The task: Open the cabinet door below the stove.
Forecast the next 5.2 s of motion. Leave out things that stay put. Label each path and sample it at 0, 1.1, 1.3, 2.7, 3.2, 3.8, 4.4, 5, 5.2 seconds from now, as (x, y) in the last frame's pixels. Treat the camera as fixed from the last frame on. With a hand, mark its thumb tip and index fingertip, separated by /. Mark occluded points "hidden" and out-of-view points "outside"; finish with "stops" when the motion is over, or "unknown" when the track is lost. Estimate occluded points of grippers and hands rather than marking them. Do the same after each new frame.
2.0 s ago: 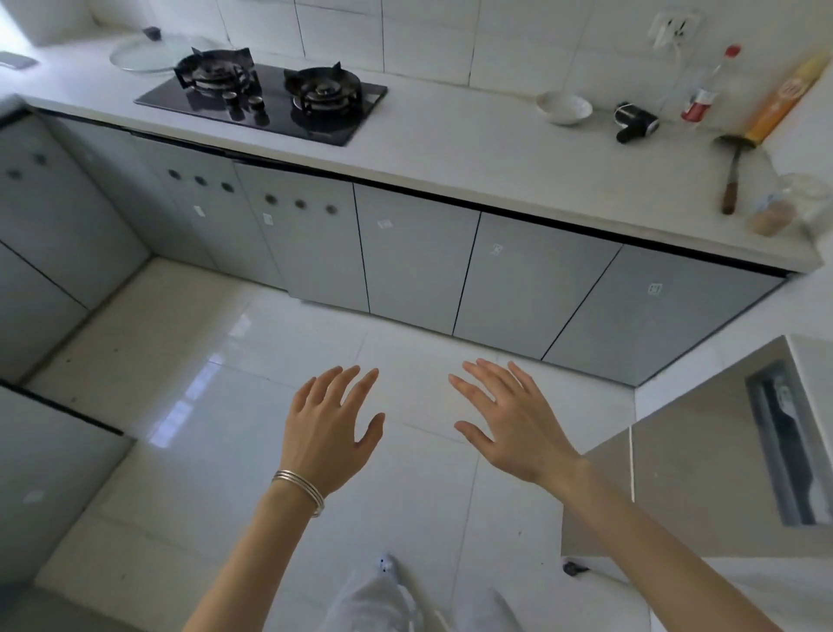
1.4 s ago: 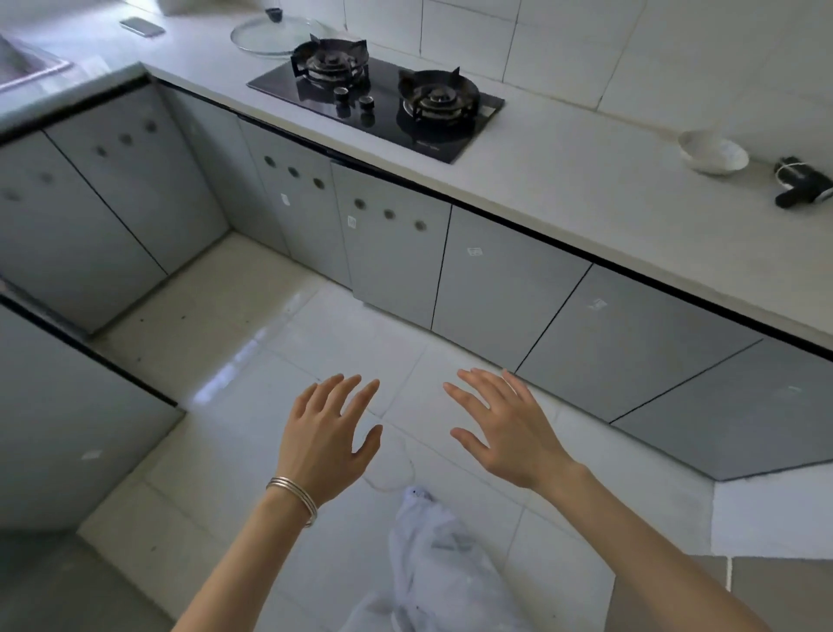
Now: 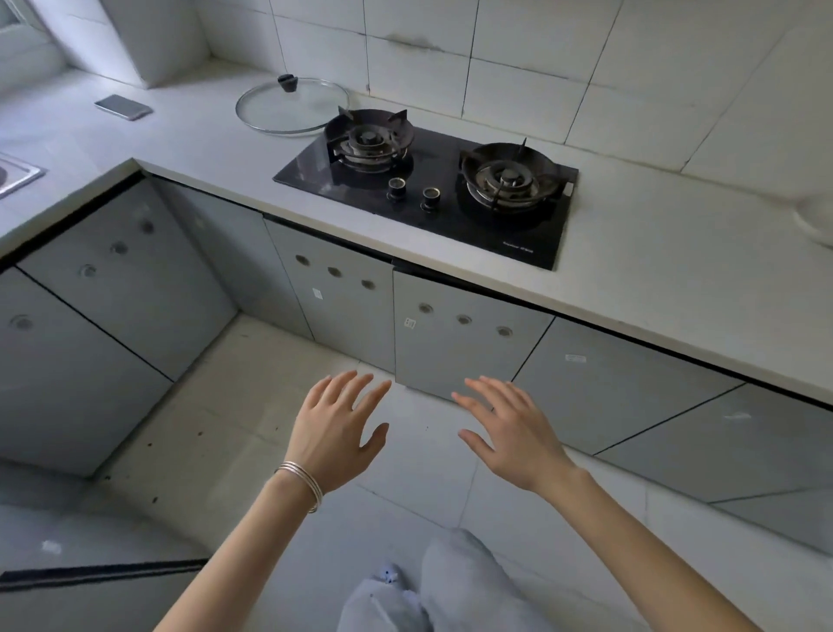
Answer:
grey cabinet door with three vents: (462, 341) (462, 341) (462, 341) (466, 339) (473, 364) (477, 390) (504, 425) (528, 424) (528, 424)
left hand: (383, 424)/(381, 390) (367, 255)/(376, 244) (361, 245)/(374, 236) (359, 266)/(384, 238) (364, 272)/(388, 241) (391, 331)/(414, 311) (409, 377)/(425, 359) (339, 292)/(346, 275) (324, 271)/(328, 256)
right hand: (464, 428)/(460, 398) (407, 270)/(416, 262) (392, 270)/(407, 260) (389, 257)/(397, 262) (373, 309)/(386, 309) (379, 389)/(407, 377) (468, 450)/(504, 430) (396, 293)/(415, 259) (378, 271)/(393, 236)

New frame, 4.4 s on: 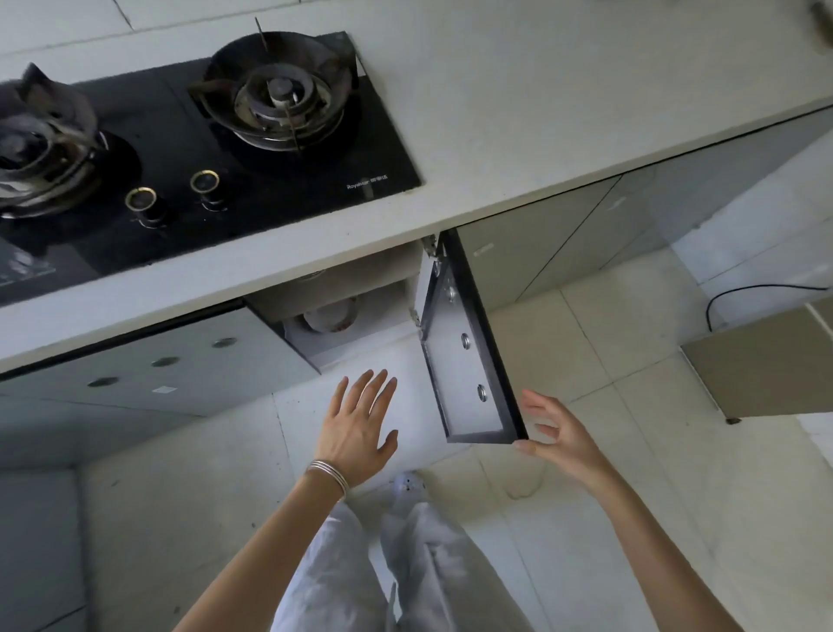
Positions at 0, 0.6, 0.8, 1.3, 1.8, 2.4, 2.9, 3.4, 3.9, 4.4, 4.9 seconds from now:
grey cabinet door with three vents: (466, 352) (485, 334) stops
grey cabinet door with three vents: (169, 375) (169, 375) (169, 375) (169, 375) (164, 369) (162, 367) (151, 411) (108, 467) (104, 485) (103, 475) (103, 475)
left hand: (396, 432)/(388, 390) (226, 424)/(208, 388) (173, 417)/(153, 383) (198, 344)/(167, 333) (232, 304)/(207, 321) (242, 319)/(211, 327) (226, 444)/(195, 442) (98, 613)/(68, 594) outside/(0, 631) outside (105, 505)/(82, 454)
right hand: (513, 449)/(521, 396) (303, 366)/(286, 302) (250, 353)/(225, 292) (239, 298)/(206, 255) (264, 293)/(222, 256) (266, 295)/(223, 260) (251, 393)/(213, 347) (205, 527)/(170, 468) (169, 548)/(130, 483) (167, 516)/(143, 449) (207, 434)/(184, 377)

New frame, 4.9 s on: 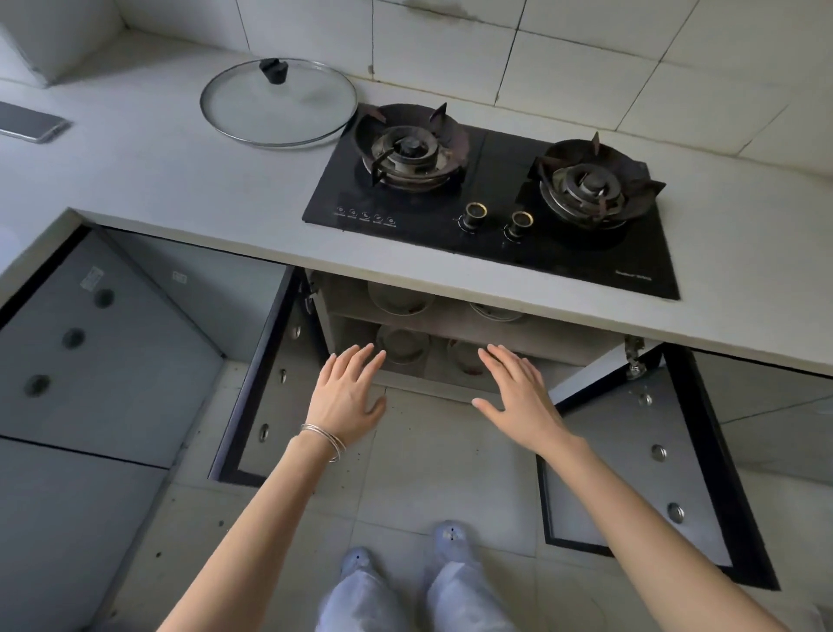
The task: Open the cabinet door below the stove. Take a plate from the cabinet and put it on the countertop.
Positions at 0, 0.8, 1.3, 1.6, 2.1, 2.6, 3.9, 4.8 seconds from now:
stacked white plates with blue flowers: (497, 311) (497, 311) (497, 311) (493, 307) (496, 335) (498, 339) (519, 389) outside
left hand: (383, 399)/(379, 355) (446, 360)/(445, 335) (453, 348)/(454, 332) (454, 349)/(457, 331) (467, 348)/(468, 326) (482, 332)/(476, 312) (483, 385)/(465, 360) (714, 395)/(716, 340)
right hand: (474, 393)/(482, 343) (481, 359)/(490, 336) (489, 326)/(498, 309) (496, 318)/(495, 311) (503, 348)/(499, 340) (514, 341)/(522, 327) (534, 416)/(550, 393) outside

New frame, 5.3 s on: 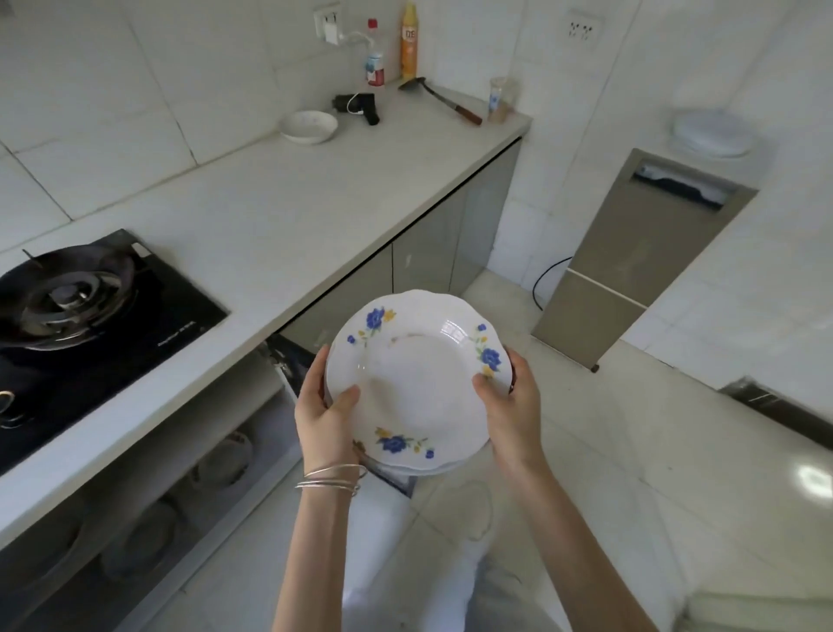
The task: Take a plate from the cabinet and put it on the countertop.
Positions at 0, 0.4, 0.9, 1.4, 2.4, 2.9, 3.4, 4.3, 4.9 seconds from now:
stacked white plates with blue flowers: (416, 382) (548, 325) (526, 235) (472, 175) (388, 114) (336, 101) (323, 114) (309, 125) (308, 122)
left hand: (363, 389)/(336, 346) (501, 333)/(467, 303) (490, 238)/(460, 221) (442, 177)/(418, 168) (366, 124)/(348, 121) (318, 112)/(301, 107) (308, 112)/(299, 111) (294, 134)/(277, 132) (294, 106)/(279, 105)
right hand: (477, 380)/(486, 352) (592, 324)/(598, 297) (559, 239)/(564, 219) (502, 174)/(504, 161) (407, 108)/(403, 95) (355, 93)/(353, 85) (341, 114)/(339, 111) (325, 116)/(326, 109) (330, 88)/(325, 76)

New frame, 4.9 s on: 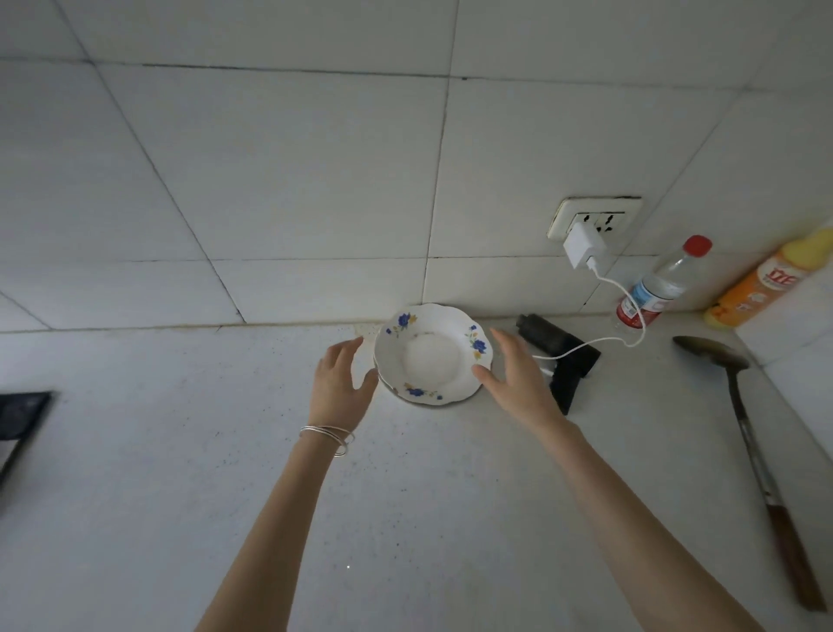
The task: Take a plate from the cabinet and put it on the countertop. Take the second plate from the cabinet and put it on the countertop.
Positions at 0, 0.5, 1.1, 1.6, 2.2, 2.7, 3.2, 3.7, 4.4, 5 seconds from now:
left hand: (376, 369)/(361, 343) (385, 548)/(359, 495) outside unknown
right hand: (476, 366)/(492, 329) (489, 510)/(488, 447) outside unknown

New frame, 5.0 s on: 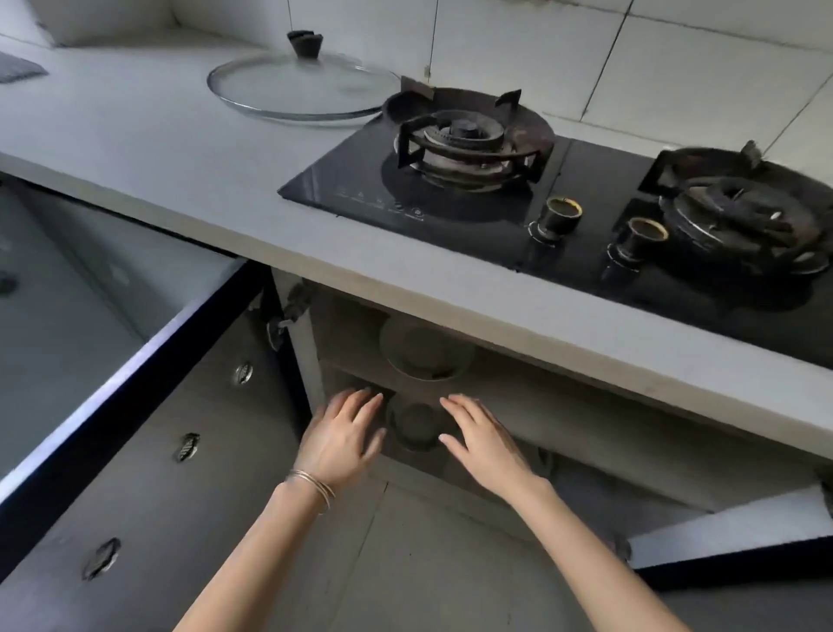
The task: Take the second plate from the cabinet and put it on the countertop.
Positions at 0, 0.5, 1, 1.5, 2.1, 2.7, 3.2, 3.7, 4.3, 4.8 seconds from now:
white plate with red fruit print: (427, 347) (427, 347) (433, 374) (437, 374) (427, 432) (690, 630) hidden hidden hidden hidden
left hand: (383, 431)/(374, 408) (390, 398)/(387, 377) (403, 394)/(400, 373) (410, 385)/(397, 352) (387, 427)/(375, 401) (464, 589)/(450, 458) unknown
right hand: (441, 431)/(443, 392) (434, 389)/(432, 370) (446, 407)/(444, 401) (461, 388)/(476, 363) (465, 440)/(484, 413) outside unknown

